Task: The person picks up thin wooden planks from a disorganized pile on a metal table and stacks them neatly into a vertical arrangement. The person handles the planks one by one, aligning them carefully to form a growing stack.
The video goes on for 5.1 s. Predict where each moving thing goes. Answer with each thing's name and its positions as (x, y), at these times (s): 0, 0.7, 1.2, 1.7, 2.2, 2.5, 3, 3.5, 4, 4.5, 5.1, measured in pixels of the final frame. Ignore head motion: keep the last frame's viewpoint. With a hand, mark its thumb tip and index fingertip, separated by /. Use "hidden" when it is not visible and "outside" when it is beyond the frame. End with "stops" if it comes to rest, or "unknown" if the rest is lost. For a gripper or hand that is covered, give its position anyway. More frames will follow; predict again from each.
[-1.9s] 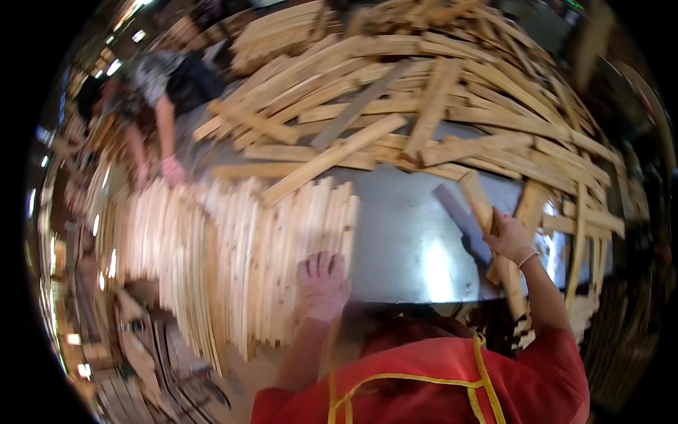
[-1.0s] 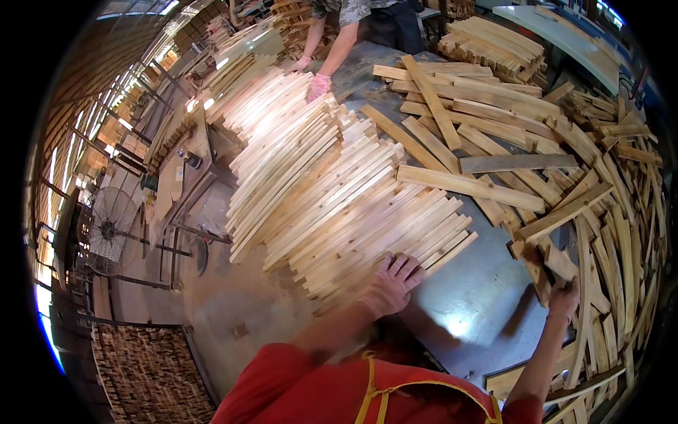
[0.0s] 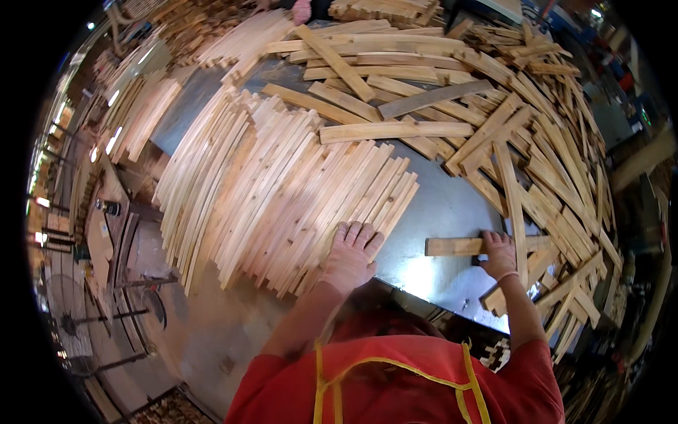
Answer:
thin wooden plank: (485, 246) (411, 211) (390, 226) (394, 229) (394, 229) hidden hidden hidden hidden hidden hidden
thin wooden plank: hidden (447, 237) (447, 237) (437, 252) (423, 252) (391, 242) (391, 231) (312, 192) (271, 173) (271, 173) hidden
thin wooden plank: hidden hidden hidden hidden hidden hidden hidden (358, 116) (358, 116) (399, 151) (270, 174)
left hand: (376, 265)/(377, 235) (402, 272)/(386, 235) (380, 262)/(379, 231) (380, 260)/(378, 231) (348, 312)/(344, 286) (355, 310)/(346, 287) (383, 275)/(386, 263) (295, 246)/(302, 229) (245, 209)/(244, 188) (176, 233)/(163, 215) (197, 166)/(191, 158)
right hand: (483, 258)/(487, 232) (408, 214)/(410, 211) (421, 140)/(420, 123) (453, 197)/(469, 173) (429, 232)/(456, 216) (386, 266)/(408, 237) (384, 248)/(390, 259) (296, 205)/(297, 209) (276, 168)/(284, 169) (399, 158)/(411, 161) (267, 185)/(283, 187)

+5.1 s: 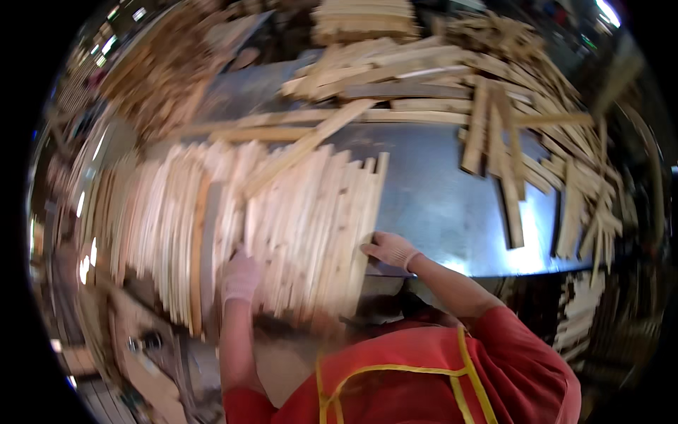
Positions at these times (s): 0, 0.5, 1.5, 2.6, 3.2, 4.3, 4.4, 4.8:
thin wooden plank: (477, 125) (486, 117) (425, 181) (378, 217) (378, 217) hidden hidden hidden
thin wooden plank: (510, 138) (510, 138) (495, 147) (567, 148) (567, 148) hidden hidden hidden
thin wooden plank: hidden (507, 161) (507, 161) (501, 172) (495, 175) (438, 172) (442, 178) (420, 211)
thin wooden plank: hidden hidden (525, 160) (525, 160) (525, 160) (458, 162) (452, 164) (452, 164)
left hand: (255, 256)/(239, 249) (297, 249)/(277, 225) (403, 250)/(385, 223) (370, 272)/(349, 247) (363, 276)/(336, 251) (374, 267)/(352, 242) (375, 268)/(355, 244) (432, 232)/(413, 226)
right hand: (365, 246)/(372, 241) (452, 167)/(468, 153) (493, 182)/(508, 161) (499, 175)/(499, 167) (526, 153)/(523, 148) (456, 180)/(452, 162) (461, 191)/(456, 175) (462, 262)/(460, 245)

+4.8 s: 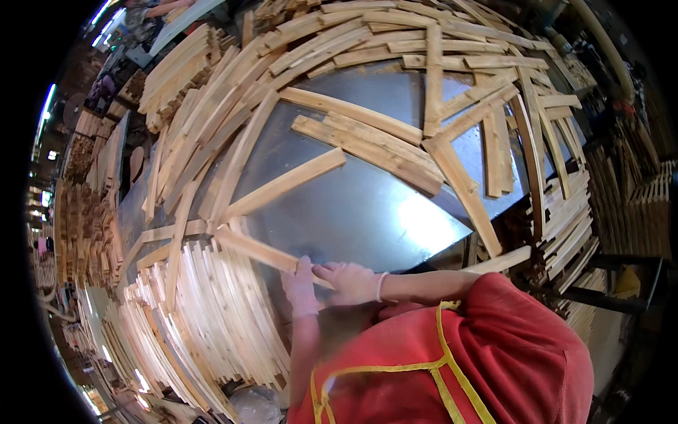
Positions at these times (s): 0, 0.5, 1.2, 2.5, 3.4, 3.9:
thin wooden plank: (273, 257) (265, 262) (266, 293) hidden hidden hidden
thin wooden plank: (284, 183) (284, 183) (284, 183) (284, 183) (327, 211) (275, 272)
pair of wooden planks: (373, 149) (373, 154) (402, 164) (270, 270) (271, 286) hidden
thin wooden plank: hidden hidden hidden (247, 176) (347, 152) (347, 152)
left hand: (303, 261)/(290, 260) (285, 288)/(263, 280) (379, 245)/(381, 237) (301, 306)/(270, 298) (301, 288)/(272, 280) (293, 292)/(269, 281)
right hand: (333, 287)/(325, 269) (446, 200)/(451, 162) (428, 192)/(397, 193) (265, 144)/(249, 136) (354, 252)/(350, 224) (371, 156)/(371, 138)

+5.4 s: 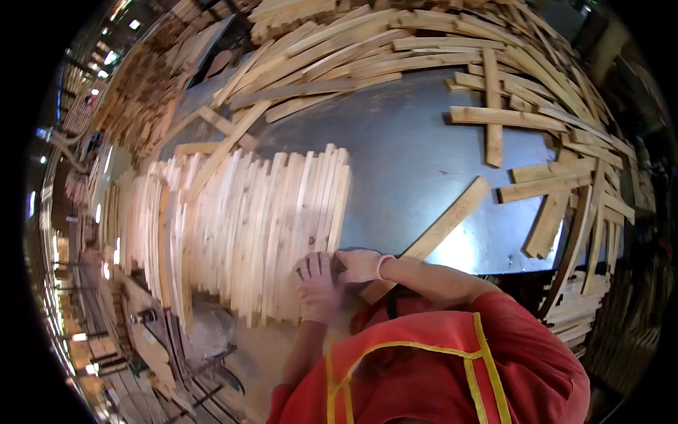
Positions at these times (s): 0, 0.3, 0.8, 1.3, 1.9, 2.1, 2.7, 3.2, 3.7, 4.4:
thin wooden plank: (431, 236) (445, 225) (390, 182) (340, 214) (338, 234) hidden hidden hidden hidden hidden
grayish wooden plank: hidden (551, 108) (551, 108) (437, 122) (368, 209) (357, 214) (345, 244) hidden hidden hidden
pair of wooden planks: (549, 179) (549, 179) (527, 160) (475, 170) (475, 170) (482, 176) (384, 186) (370, 206) (352, 216) hidden
thin wooden plank: (506, 119) (506, 119) (506, 119) (506, 119) (506, 119) (506, 119) (506, 119) (397, 206) (366, 223) (359, 225)
thin wooden plank: hidden hidden hidden (543, 130) (543, 130) (543, 130) (543, 130) (543, 130) (549, 134) (474, 173)
thin wooden plank: hidden hidden hidden hidden hidden hidden (509, 107) (509, 107) (509, 107) (453, 116)
left hand: (338, 282)/(321, 257) (385, 282)/(374, 251) (386, 255)/(384, 249) (334, 282)/(308, 263) (388, 232)/(371, 222) (360, 260)/(341, 242) (406, 204)/(373, 200) (383, 235)/(355, 211) (370, 241)/(349, 212) (423, 252)/(406, 224)
right hand: (342, 275)/(342, 260) (464, 190)/(468, 173) (501, 169)/(493, 144) (487, 155)/(483, 133) (398, 269)/(399, 236) (478, 199)/(475, 173) (417, 199)/(407, 176) (411, 273)/(418, 247) (486, 162)/(484, 150) (466, 140)/(456, 114)

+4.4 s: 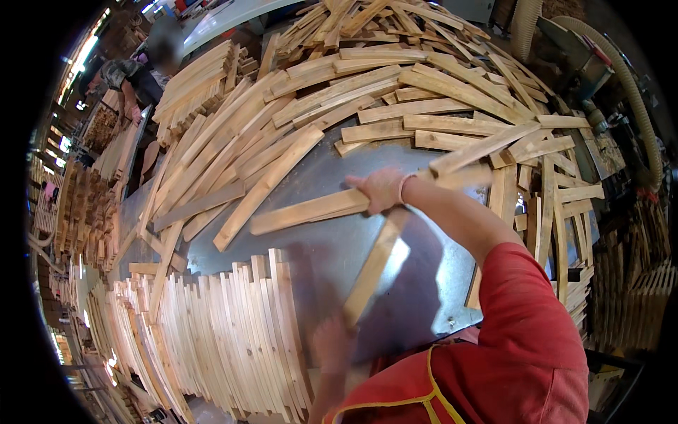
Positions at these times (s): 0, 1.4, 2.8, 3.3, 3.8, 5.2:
thin wooden plank: (339, 205) (380, 251) (311, 308) hidden hidden hidden
thin wooden plank: (489, 228) (490, 237) (327, 298) (325, 296) (325, 296) hidden
thin wooden plank: hidden (462, 121) (462, 121) (383, 121) (400, 202) (329, 287)
left hand: (358, 332)/(335, 310) (381, 319)/(350, 290) (340, 332)/(314, 313) (335, 341)/(317, 322) (338, 340)/(320, 324) (407, 305)/(392, 284)
right hand: (371, 214)/(357, 183) (470, 238)/(484, 218) (362, 302)/(354, 291) (409, 157)/(414, 129) (412, 255)/(419, 216) (453, 168)/(462, 154)

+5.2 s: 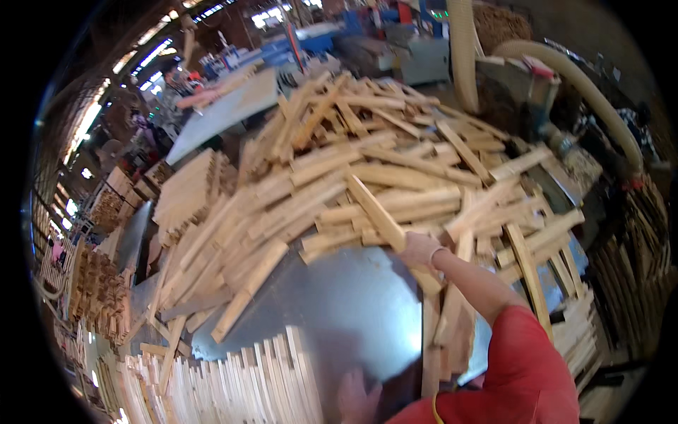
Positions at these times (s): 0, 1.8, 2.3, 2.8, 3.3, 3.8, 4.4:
thin wooden plank: (392, 231) (346, 337) (330, 388) hidden hidden hidden hidden
thin wooden plank: (530, 278) (525, 263) (411, 322) (349, 360) (351, 340) hidden hidden
bundle of aligned wooden planks: hidden (294, 400) (294, 400) (309, 414) (312, 393) (220, 410) (233, 416)
left hand: (378, 384)/(361, 369) (372, 379)/(348, 356) outside outside outside/(295, 419) outside/(197, 420) outside/(195, 423)
right hand: (394, 261)/(406, 243) (520, 268)/(533, 250) (401, 320)/(399, 302) (349, 377)/(349, 366) (357, 366)/(357, 358) (247, 403)/(252, 394) (222, 415)/(228, 402)

